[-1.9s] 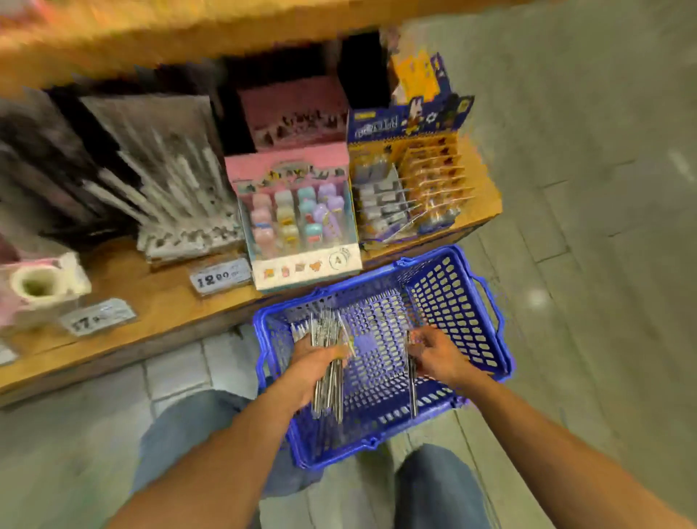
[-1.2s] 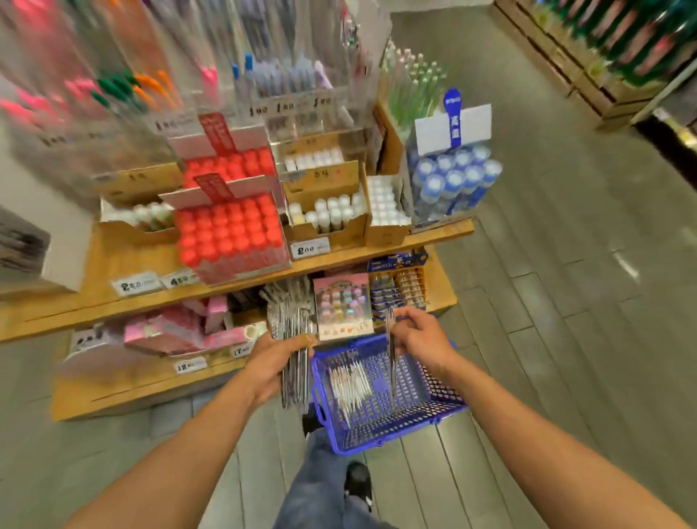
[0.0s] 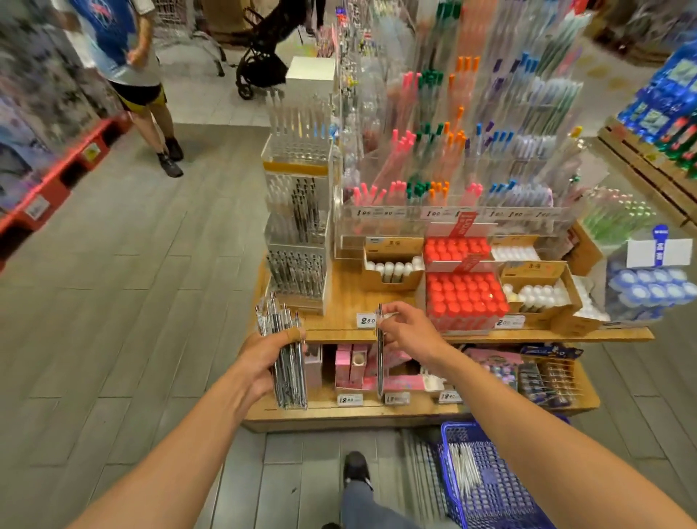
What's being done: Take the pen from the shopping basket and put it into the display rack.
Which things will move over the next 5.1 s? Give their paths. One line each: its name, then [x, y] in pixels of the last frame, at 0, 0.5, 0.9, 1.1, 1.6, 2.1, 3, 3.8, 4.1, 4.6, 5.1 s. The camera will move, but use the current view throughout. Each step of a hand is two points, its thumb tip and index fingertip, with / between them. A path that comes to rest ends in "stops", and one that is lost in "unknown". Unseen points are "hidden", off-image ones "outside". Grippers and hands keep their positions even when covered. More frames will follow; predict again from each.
bunch of dark silver pens: [285, 354] [259, 308] [248, 284] [244, 272] [244, 265] [241, 265] [241, 269] [241, 261] [236, 265] stops
dark silver pen: [380, 352] [321, 289] [292, 255] [288, 261] hidden hidden hidden hidden hidden hidden hidden
dark silver pen: hidden hidden hidden hidden hidden hidden hidden [256, 266] [281, 244] [280, 257] hidden
left hand: [306, 335]/[305, 337] [274, 291]/[275, 294] [264, 271]/[267, 276] [260, 261]/[263, 266] [260, 255]/[265, 262] [257, 257]/[260, 261] [257, 260]/[260, 263] [259, 251]/[266, 256] [254, 255]/[258, 261] stops
right hand: [378, 320]/[377, 311] [330, 265]/[329, 265] [300, 246]/[300, 241] [290, 256]/[289, 252] [280, 258]/[284, 255] [283, 262]/[285, 257] [289, 264]/[290, 263] [263, 237]/[267, 239] [293, 223]/[296, 224] [282, 252]/[287, 252] [280, 266]/[288, 264]

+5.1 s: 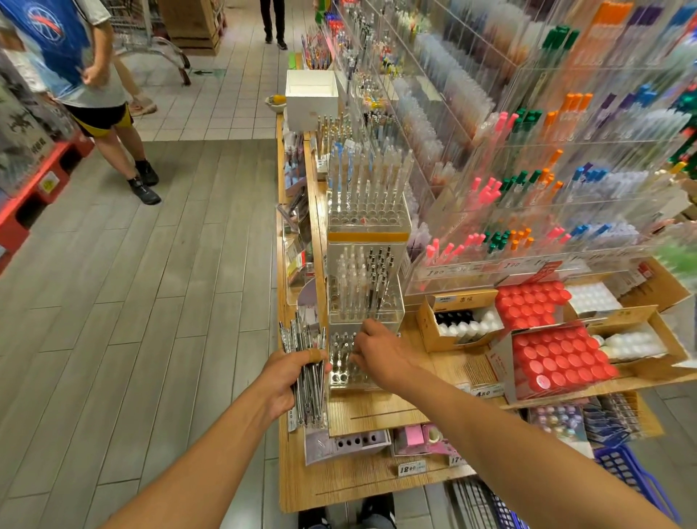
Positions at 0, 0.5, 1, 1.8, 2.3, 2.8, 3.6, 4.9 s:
bunch of dark silver pens: [308, 373] [314, 370] [307, 373] [299, 371] [303, 371] [293, 374] [297, 375] [338, 388]
left hand: [329, 358]/[328, 356] [340, 358]/[339, 354] [323, 351]/[327, 354] [318, 352]/[320, 356] [322, 353]/[325, 354] [312, 355]/[317, 358] [315, 359]/[316, 361] [356, 372]/[361, 380]
right hand: [351, 353]/[358, 348] [334, 333]/[333, 334] [366, 313]/[368, 315] [347, 349]/[347, 348] [322, 328]/[322, 328] [343, 317]/[342, 319] [336, 352]/[335, 346] [402, 352]/[407, 355]

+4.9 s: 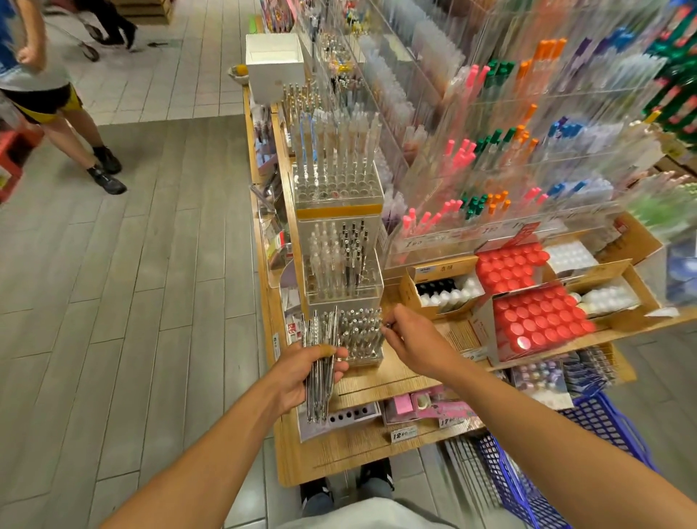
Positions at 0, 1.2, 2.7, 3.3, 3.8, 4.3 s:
bunch of dark silver pens: [320, 369] [316, 367] [322, 375] [311, 381] stops
dark silver pen: hidden hidden [336, 377] [367, 338] [364, 341] hidden
left hand: [337, 351]/[344, 358] [334, 347]/[323, 344] [345, 356]/[344, 351] [327, 358]/[333, 352] [327, 363]/[326, 360] [327, 362]/[323, 361]
right hand: [383, 327]/[388, 329] [374, 295]/[377, 298] [339, 336]/[342, 340] [372, 328]/[376, 325] [366, 338]/[368, 333] [363, 346]/[361, 343]

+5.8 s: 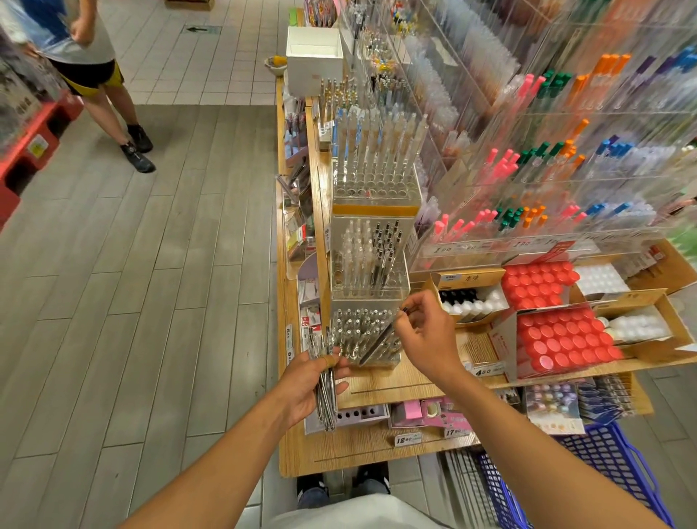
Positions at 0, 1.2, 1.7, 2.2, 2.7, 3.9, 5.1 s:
dark silver pen: hidden hidden [346, 368] [377, 331] hidden hidden hidden
left hand: [339, 359]/[341, 354] [344, 368]/[339, 361] [351, 356]/[353, 350] [324, 352]/[333, 347] [324, 351]/[331, 347] [347, 352]/[348, 348] [328, 341]/[332, 341]
right hand: [396, 313]/[401, 312] [375, 344]/[373, 342] [356, 331]/[352, 322] [383, 317]/[390, 314] [373, 332]/[377, 328] [341, 339]/[342, 331] [359, 340]/[362, 334]

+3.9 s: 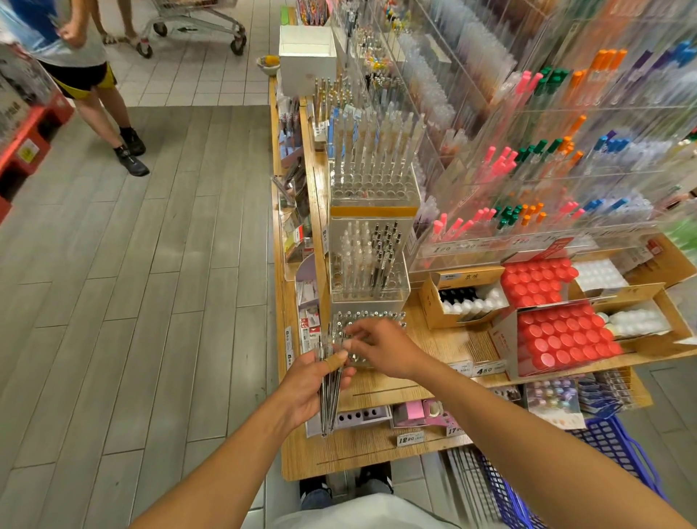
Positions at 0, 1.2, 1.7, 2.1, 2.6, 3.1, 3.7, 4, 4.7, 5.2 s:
dark silver pen: hidden hidden hidden [340, 360] [353, 337] hidden hidden hidden hidden hidden
dark silver pen: hidden hidden hidden hidden [315, 374] [320, 347] hidden hidden hidden hidden
left hand: [349, 356]/[349, 352] [329, 345]/[332, 345] [335, 345]/[341, 345] [337, 343]/[349, 346] [305, 339]/[323, 344] [314, 338]/[319, 330] [336, 356]/[336, 344] [341, 354]/[341, 346] [337, 358]/[336, 365] [431, 412]/[445, 425]
right hand: [342, 343]/[343, 334] [360, 343]/[362, 337] [348, 345]/[350, 335] [350, 329]/[351, 328] [356, 336]/[357, 327] [350, 350]/[349, 343] [393, 355]/[387, 343] [400, 350]/[396, 342] [410, 360]/[409, 343] [578, 467]/[544, 458]

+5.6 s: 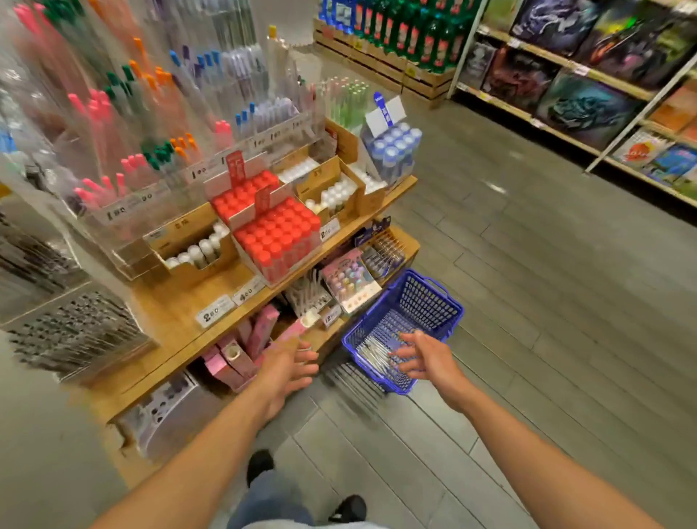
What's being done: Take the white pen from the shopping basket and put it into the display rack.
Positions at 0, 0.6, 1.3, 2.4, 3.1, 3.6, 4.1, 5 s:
left hand: [298, 339]/[312, 348] [389, 309]/[398, 319] [370, 329]/[377, 330] [369, 341]/[370, 339] [367, 345]/[371, 345] [366, 346]/[371, 344] [372, 337]/[373, 342] [366, 345]/[366, 346]
right hand: [414, 331]/[398, 341] [464, 297]/[454, 306] [413, 328]/[412, 329] [374, 350]/[378, 352] [377, 335]/[378, 338] [384, 341]/[388, 341] [379, 348]/[376, 345] [379, 342]/[381, 341]

